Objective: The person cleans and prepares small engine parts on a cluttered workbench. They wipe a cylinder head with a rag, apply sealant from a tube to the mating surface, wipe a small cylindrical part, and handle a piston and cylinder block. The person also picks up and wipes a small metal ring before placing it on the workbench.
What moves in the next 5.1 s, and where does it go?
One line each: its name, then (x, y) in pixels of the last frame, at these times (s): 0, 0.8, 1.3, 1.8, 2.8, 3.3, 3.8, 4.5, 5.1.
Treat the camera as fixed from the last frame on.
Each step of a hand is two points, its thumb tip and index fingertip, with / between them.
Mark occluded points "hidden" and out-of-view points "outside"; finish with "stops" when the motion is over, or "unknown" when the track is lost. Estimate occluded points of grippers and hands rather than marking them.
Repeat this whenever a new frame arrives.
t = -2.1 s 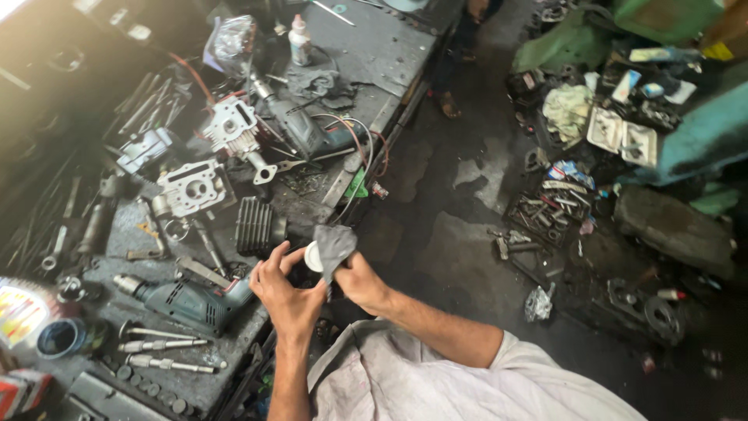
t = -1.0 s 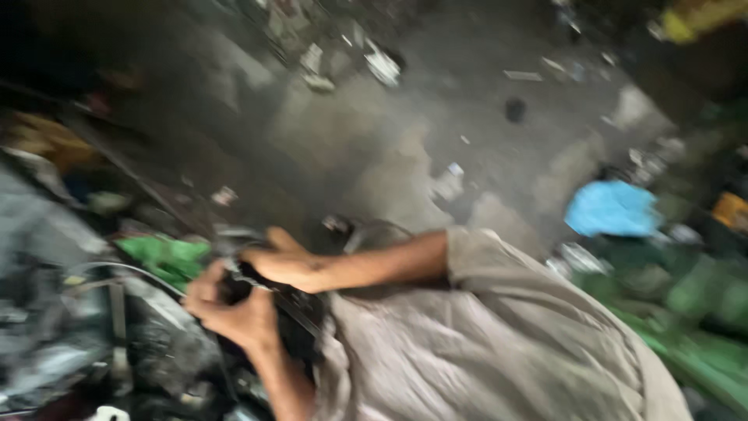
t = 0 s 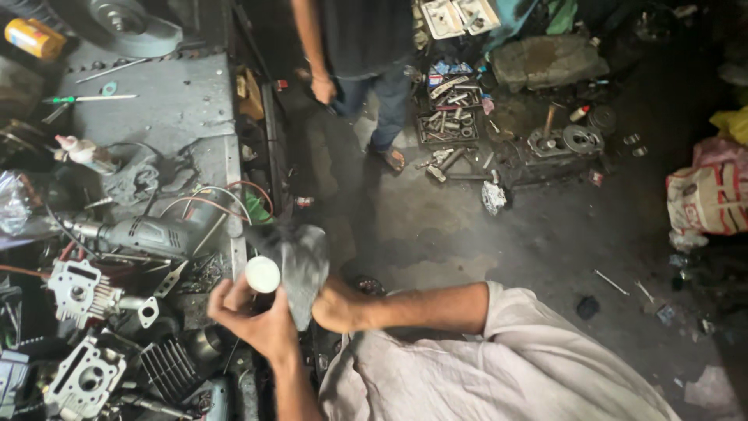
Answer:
silver piston: (263, 275) (255, 282) (317, 299) (322, 301) (307, 305) (321, 306) (335, 301) (320, 309) (266, 345)
grey and black rag: (304, 269) (329, 260) (328, 268) (346, 263) (342, 252) (353, 262) (371, 273) (351, 268) (327, 330)
left hand: (292, 279)/(235, 280) (273, 300)/(228, 274) (308, 288)/(306, 274) (333, 311)/(301, 298) (321, 319)/(279, 304) (334, 316)/(311, 290) (345, 312)/(317, 306) (338, 320)/(304, 297) (287, 355)/(234, 353)
right hand: (300, 287)/(284, 276) (319, 263)/(321, 276) (320, 302)/(314, 278) (333, 275)/(316, 272) (339, 238)/(319, 250) (328, 269)/(325, 267) (350, 286)/(346, 288) (331, 269)/(312, 276) (294, 316)/(271, 316)

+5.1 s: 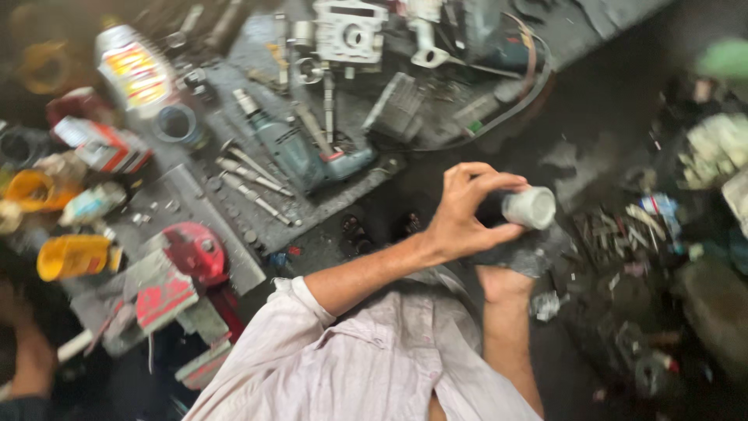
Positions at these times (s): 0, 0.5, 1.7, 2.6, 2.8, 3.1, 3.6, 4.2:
silver piston: (529, 207) (514, 220) (682, 313) (447, 120) (417, 121) (415, 138) (449, 163) (427, 157)
grey and black rag: (526, 250) (453, 234) (589, 261) (568, 159) outside outside stops
black finned cylinder block: (397, 108) (397, 108) (397, 108) (397, 108) (397, 108) (397, 108) (433, 121) (432, 123)
left hand: (512, 228)/(515, 181) (518, 252)/(511, 158) (646, 304)/(689, 337) (462, 136)/(401, 108) (431, 139)/(369, 121) (433, 144)/(386, 154) (457, 164)/(423, 185) (430, 149)/(400, 168)
right hand: (550, 219)/(525, 191) (437, 254)/(450, 239) (656, 296)/(619, 276) (607, 121)/(602, 101) outside (480, 97)/(453, 73) (445, 126)/(408, 101) (446, 132)/(415, 98)

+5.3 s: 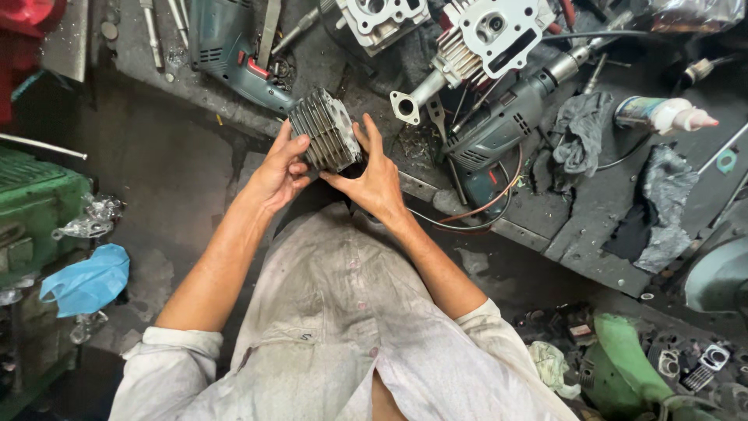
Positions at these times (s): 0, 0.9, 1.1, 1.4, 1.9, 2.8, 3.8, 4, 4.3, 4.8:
silver piston: hidden hidden hidden hidden hidden hidden (325, 121) (344, 126) (350, 128) (347, 121)
left hand: (306, 138)/(305, 113) (323, 112)/(334, 94) (324, 111)/(335, 94) (331, 113)/(325, 98) (322, 112)/(326, 93) (326, 108)/(324, 89) (264, 121)/(304, 120) (276, 127)/(315, 121) (279, 132)/(321, 118) (274, 115)/(323, 106)
right hand: (323, 177)/(371, 113) (359, 147)/(365, 85) (352, 141)/(350, 79) (334, 122)/(346, 87) (358, 156)/(357, 83) (347, 125)/(343, 81) (381, 160)/(394, 116) (341, 170)/(353, 108) (371, 158)/(378, 104) (342, 157)/(333, 113)

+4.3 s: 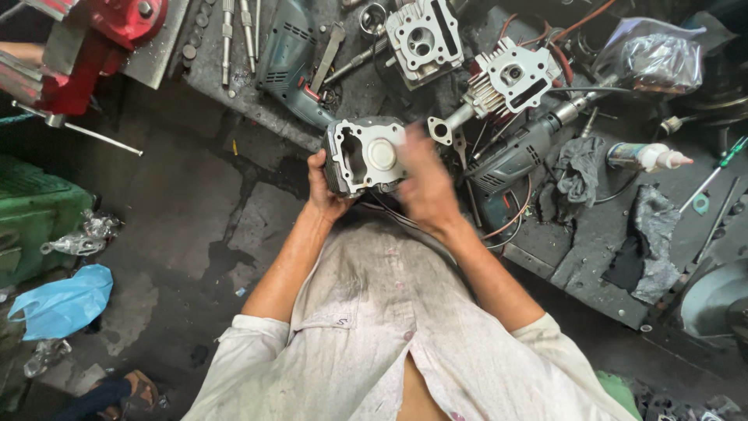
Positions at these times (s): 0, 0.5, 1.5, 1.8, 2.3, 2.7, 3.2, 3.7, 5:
grey and black rag: (649, 242) (649, 242) (649, 242) (649, 242) (647, 236) (648, 224) (340, 175) (310, 234) (340, 124)
black finned cylinder block: (366, 157) (365, 146) (368, 143) (363, 149) (371, 145) (383, 144) stops
white squeeze bottle with nozzle: (645, 156) (645, 156) (645, 156) (645, 156) (645, 156) (645, 156) (645, 156) (625, 149) (470, 15)
left hand: (320, 151)/(356, 144) (319, 135)/(361, 134) (333, 119)/(358, 126) (369, 134)/(377, 123) (379, 140)/(354, 102) (390, 146)/(383, 120) (331, 185)/(361, 186) (273, 198)/(307, 209) (404, 86)/(395, 14)
right hand: (408, 173)/(418, 129) (381, 172)/(380, 132) (364, 193)/(368, 153) (535, 198)/(543, 184) (645, 229)/(678, 223) (673, 236)/(672, 231) (412, 311)/(380, 241) (625, 148)/(633, 125) (440, 41)/(533, 12)

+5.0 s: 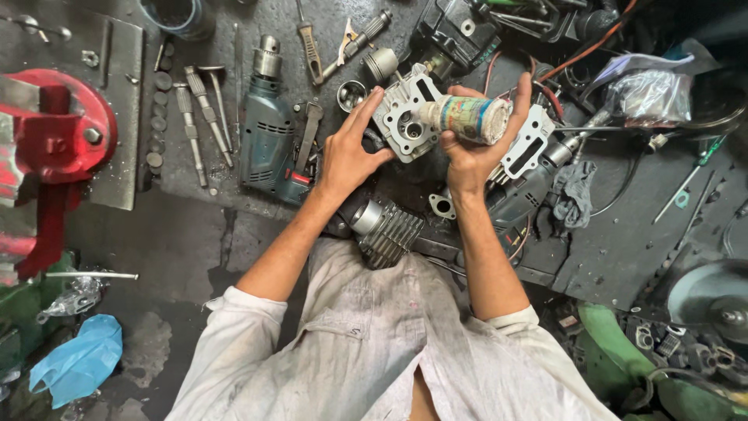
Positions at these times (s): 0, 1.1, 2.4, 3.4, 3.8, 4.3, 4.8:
white squeeze bottle with nozzle: (470, 118) (462, 122) (626, 78) (558, 120) (584, 122) (560, 135) (551, 140)
right hand: (434, 124)/(528, 84) (442, 138)/(522, 79) (635, 96)/(681, 63) (518, 145)/(596, 101) (542, 134)/(628, 104) (514, 143)/(598, 111) (515, 156)/(591, 112)

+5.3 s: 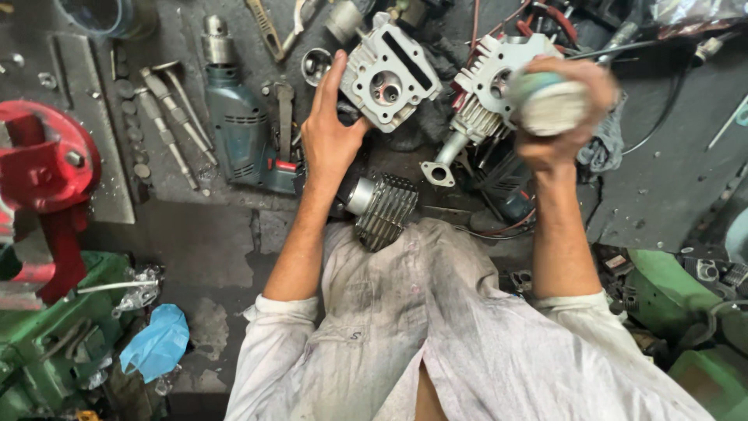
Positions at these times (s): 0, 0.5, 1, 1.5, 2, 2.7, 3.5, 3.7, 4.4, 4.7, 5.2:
grey and black rag: hidden hidden hidden hidden hidden (394, 291) (329, 319) (316, 306) (363, 294) (380, 269) (179, 214)
white squeeze bottle with nozzle: (545, 101) (638, 62) (538, 78) (730, 56) (695, 107) (710, 110) stops
left hand: (382, 112)/(338, 54) (373, 111)/(334, 56) (360, 120)/(322, 72) (356, 118)/(313, 71) (364, 127)/(323, 58) (399, 329)/(384, 329) (280, 358)/(264, 342) (194, 343)/(191, 336) outside outside (96, 339)/(56, 370)
right hand: (520, 116)/(595, 78) (632, 81)/(689, 39) (526, 91)/(585, 17) (699, 92)/outside (682, 117)/(747, 69) (413, 265)/(407, 249) (333, 285)/(329, 286) (299, 308)/(293, 306) (336, 289)/(317, 272) (370, 256)/(350, 230) (213, 221)/(186, 203)

